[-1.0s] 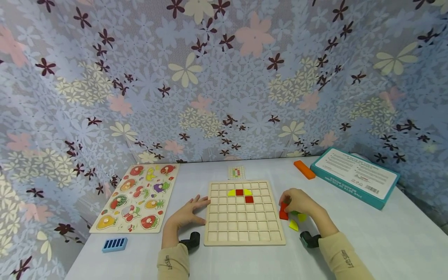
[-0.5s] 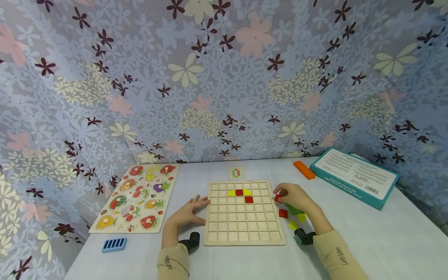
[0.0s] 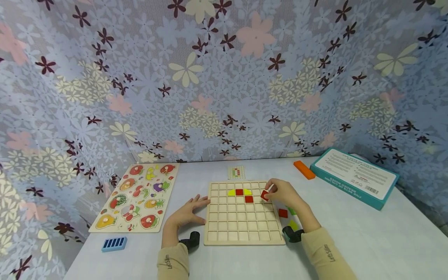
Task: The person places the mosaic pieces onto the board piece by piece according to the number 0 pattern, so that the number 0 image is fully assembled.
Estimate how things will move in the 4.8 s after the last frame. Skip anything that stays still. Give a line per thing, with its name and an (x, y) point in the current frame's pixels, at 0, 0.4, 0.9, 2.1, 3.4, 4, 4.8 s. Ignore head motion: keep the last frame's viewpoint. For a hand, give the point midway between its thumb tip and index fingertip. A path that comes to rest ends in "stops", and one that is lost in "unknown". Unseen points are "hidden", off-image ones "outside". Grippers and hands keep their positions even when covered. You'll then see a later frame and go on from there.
red square mosaic tile: (265, 195) (256, 195) (252, 201) (250, 207) stops
red square mosaic tile: (283, 213) (283, 213) (283, 213) (283, 213) (283, 213) (282, 212) (283, 201)
right hand: (270, 193) (261, 192) (257, 197) (257, 206) (279, 202) (285, 210) (286, 201)

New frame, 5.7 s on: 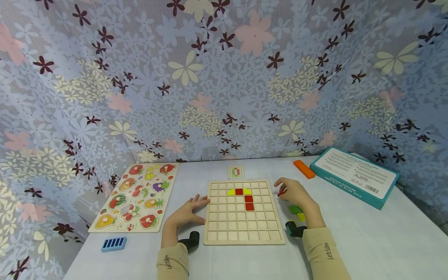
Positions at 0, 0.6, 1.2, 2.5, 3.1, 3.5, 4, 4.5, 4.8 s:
red square mosaic tile: (282, 190) (267, 195) (258, 200) (252, 215) stops
right hand: (281, 192) (272, 191) (264, 196) (258, 212) (259, 209) (271, 204) (284, 209) (292, 220) (293, 221)

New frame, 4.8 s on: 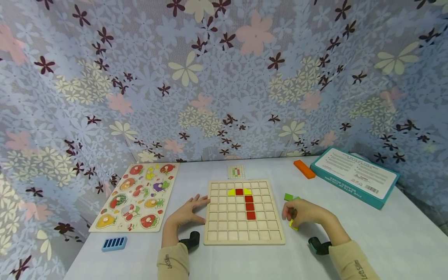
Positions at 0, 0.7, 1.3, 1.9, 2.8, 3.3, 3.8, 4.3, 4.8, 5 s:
yellow quarter-circle mosaic tile: (293, 224) (291, 219) (287, 216) (276, 207) (259, 212) (254, 221) (253, 223) stops
right hand: (293, 221) (294, 219) (292, 217) (281, 207) (263, 209) (259, 218) (258, 222) stops

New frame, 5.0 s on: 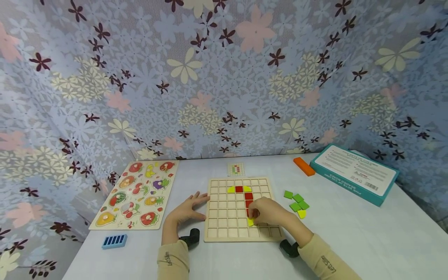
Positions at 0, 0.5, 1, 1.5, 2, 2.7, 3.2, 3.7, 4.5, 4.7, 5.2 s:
green square mosaic tile: (288, 194) (288, 194) (288, 194) (288, 193) (288, 193) (286, 194) (283, 195) (275, 190) (259, 195) (254, 197) (248, 205)
right hand: (257, 220) (267, 211) (280, 203) (286, 195) (288, 193) (289, 195) (285, 193) (279, 190) (264, 193) (259, 195) (251, 201)

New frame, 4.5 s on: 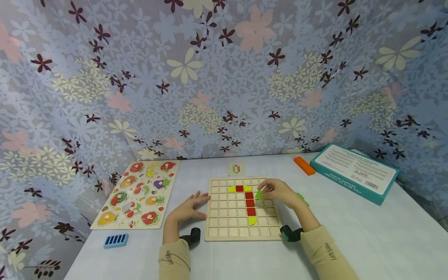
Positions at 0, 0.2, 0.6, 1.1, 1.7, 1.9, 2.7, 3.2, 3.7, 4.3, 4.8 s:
green square mosaic tile: (259, 194) (255, 197) (248, 204) (243, 217) (243, 222) stops
right hand: (264, 192) (260, 194) (251, 200) (248, 213) (249, 219) (249, 219) (273, 197) (296, 204) (299, 204) (302, 213) (301, 217)

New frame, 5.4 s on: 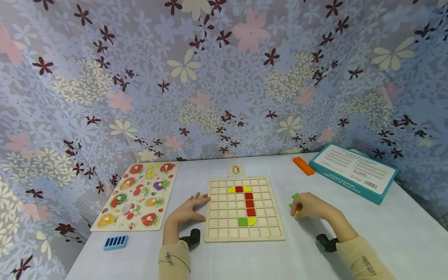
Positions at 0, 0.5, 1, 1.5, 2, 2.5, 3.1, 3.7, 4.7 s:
yellow quarter-circle mosaic tile: (297, 214) (283, 205) (266, 198) (253, 201) (240, 204) (235, 213) (233, 222) stops
right hand: (298, 215) (284, 207) (269, 200) (255, 199) (243, 204) (238, 211) (237, 220) (240, 219) (259, 198)

